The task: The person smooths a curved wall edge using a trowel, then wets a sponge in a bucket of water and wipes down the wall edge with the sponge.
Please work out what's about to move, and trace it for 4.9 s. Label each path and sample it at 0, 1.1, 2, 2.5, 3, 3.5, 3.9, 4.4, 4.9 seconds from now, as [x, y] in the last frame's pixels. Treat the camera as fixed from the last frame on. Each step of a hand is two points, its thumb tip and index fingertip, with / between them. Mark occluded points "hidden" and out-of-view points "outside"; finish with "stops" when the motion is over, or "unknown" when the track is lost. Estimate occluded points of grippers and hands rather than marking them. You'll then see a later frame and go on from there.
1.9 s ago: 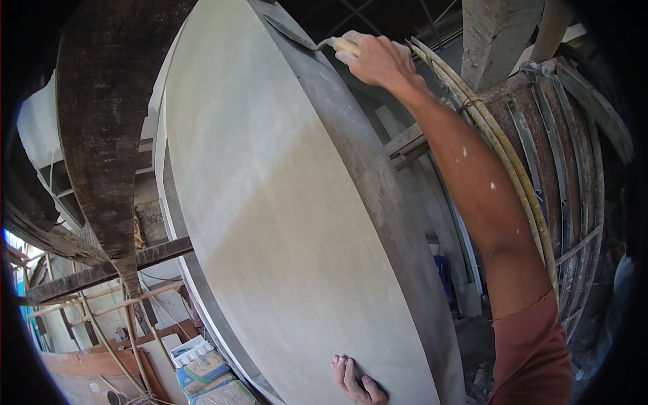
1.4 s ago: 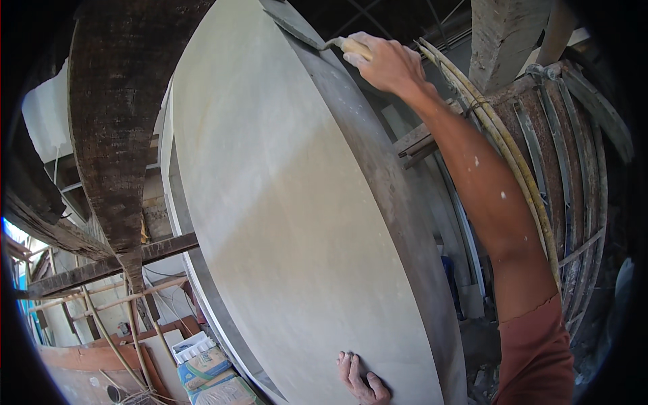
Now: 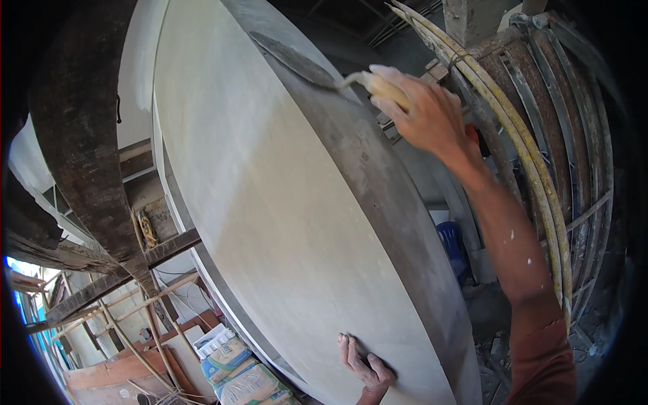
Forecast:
pointed trowel with wooden handle: [324, 78] [357, 99] [402, 167] [377, 85] [371, 85] [356, 111] [417, 191] [397, 158] [408, 245]
right hand: [387, 92]/[386, 65] [417, 125]/[414, 91] [458, 198]/[463, 159] [427, 119]/[431, 91] [421, 113]/[427, 87] [423, 135]/[419, 99] [463, 215]/[465, 181] [462, 199]/[464, 164] [470, 259]/[472, 225]

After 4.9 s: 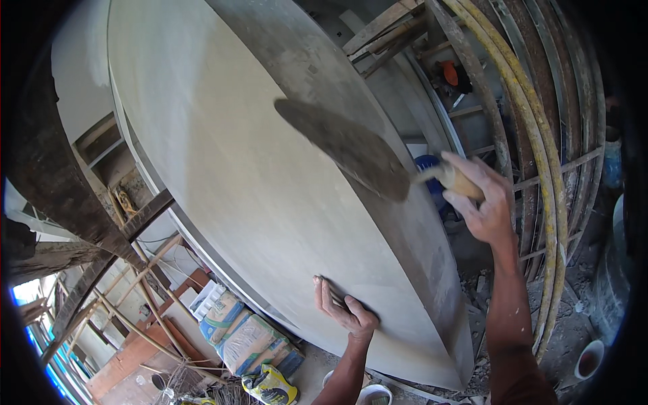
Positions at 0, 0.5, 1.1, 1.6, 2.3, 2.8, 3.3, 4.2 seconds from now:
pointed trowel with wooden handle: [380, 170] [417, 158] [535, 246] [457, 88] outside outside [454, 166] [437, 363]
left hand: [349, 294]/[324, 278] [340, 292]/[311, 276] [350, 286]/[321, 273] [355, 290]/[332, 277] [356, 294]/[339, 278] [356, 293]/[341, 277] [350, 289]/[335, 273] [338, 283]/[317, 268]
right hand: [452, 187]/[452, 149] [457, 211]/[476, 176] [527, 341]/[553, 299] [574, 308]/[598, 137] unknown

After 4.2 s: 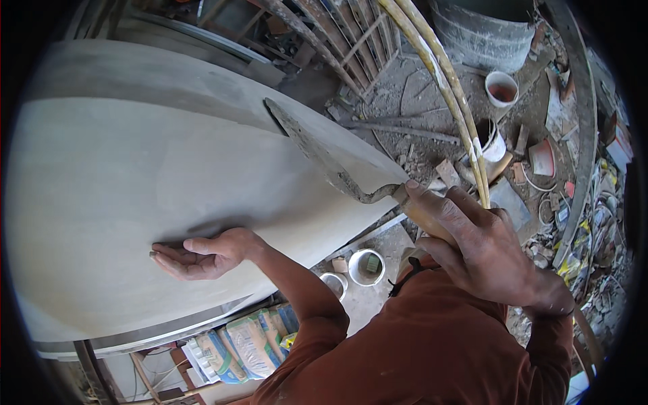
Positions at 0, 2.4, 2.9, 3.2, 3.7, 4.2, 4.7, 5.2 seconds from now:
pointed trowel with wooden handle: [354, 188] [423, 188] [445, 203] [450, 219] [450, 220] [426, 241] [401, 261] [372, 326]
right hand: [431, 247]/[419, 183] [430, 201]/[429, 194] [441, 214]/[447, 211] [447, 232]/[452, 227] [449, 234]/[451, 225] [454, 207]/[453, 193] [413, 249]/[408, 237] [384, 312]/[382, 306]

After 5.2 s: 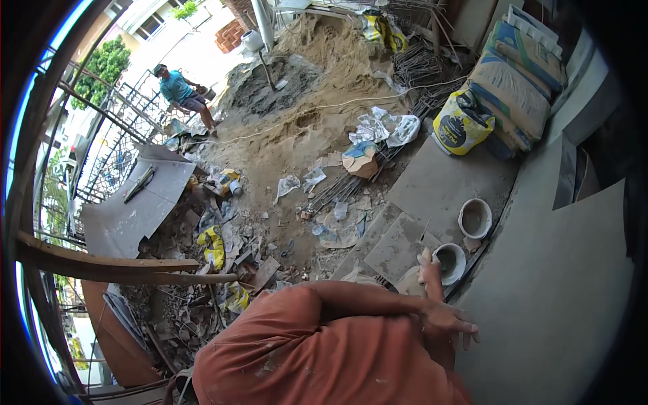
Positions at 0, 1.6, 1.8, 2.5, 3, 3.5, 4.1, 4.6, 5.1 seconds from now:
pointed trowel with wooden handle: [427, 255] [525, 75] [517, 74] [512, 81] [505, 85] [516, 78] stops
left hand: [474, 330]/[469, 337] [499, 108]/[494, 109] [494, 104]/[490, 106] [498, 97]/[495, 95] [494, 94]/[491, 88] [512, 126]/[513, 118] [483, 156]/[485, 164] [460, 142]/[471, 155] [467, 152]/[476, 160]
right hand: [417, 252]/[421, 253] [478, 244]/[477, 246] [453, 246]/[452, 246] [454, 248]/[453, 250] [465, 183]/[461, 189] [432, 184]/[428, 186] [418, 192]/[416, 195] [438, 244]/[434, 249] [435, 260]/[426, 270]

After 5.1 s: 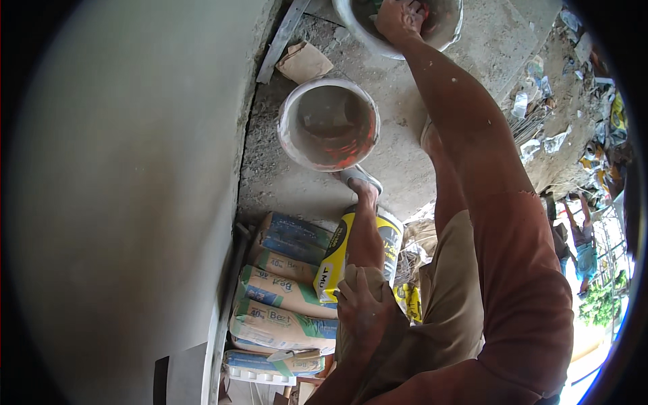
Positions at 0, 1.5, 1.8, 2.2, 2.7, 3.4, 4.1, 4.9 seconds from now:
green sponge: [383, 14] [309, 110] [318, 105] [320, 119] [333, 128] hidden hidden hidden
cement-stained bucket with orange patches inside: [329, 125] [329, 125] [329, 125] [329, 125] [344, 141] hidden hidden hidden
left hand: [385, 282]/[359, 267] [377, 285]/[355, 273] [379, 286]/[357, 271] [379, 278]/[358, 266] [344, 254]/[329, 240] unknown
right hand: [377, 12]/outside [316, 119]/[331, 96] [325, 117]/[328, 101] [339, 93]/[351, 59] [323, 169]/[333, 157] unknown

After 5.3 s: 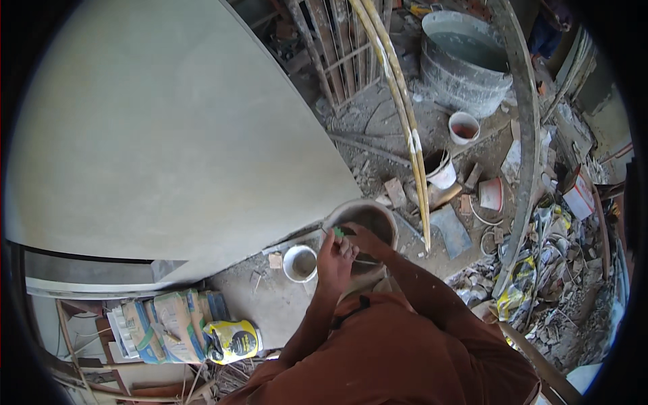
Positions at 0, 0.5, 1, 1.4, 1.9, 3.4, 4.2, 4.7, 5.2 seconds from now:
green sponge: [339, 234] [344, 239] [391, 219] [393, 200] [368, 188] [350, 172] [379, 196] [343, 246] [342, 240]
cement-stained bucket with orange patches inside: [360, 234] [342, 235] [341, 242] [347, 246] [351, 240] [353, 236] [355, 234] stops
left hand: [335, 227]/[344, 237] [317, 232]/[327, 241] [315, 247]/[323, 255] [323, 249]/[331, 257] [329, 244]/[337, 252] [328, 237]/[336, 243] [333, 235]/[340, 240] [334, 236]/[341, 241] [338, 232]/[344, 236]
right hand: [347, 236]/[346, 223] [345, 231]/[341, 221] [394, 211]/[392, 211] [394, 200]/[397, 186] [373, 196]/[370, 177] [359, 182]/[355, 165] [381, 199]/[379, 186] [353, 244]/[342, 244] [349, 240]/[344, 233]

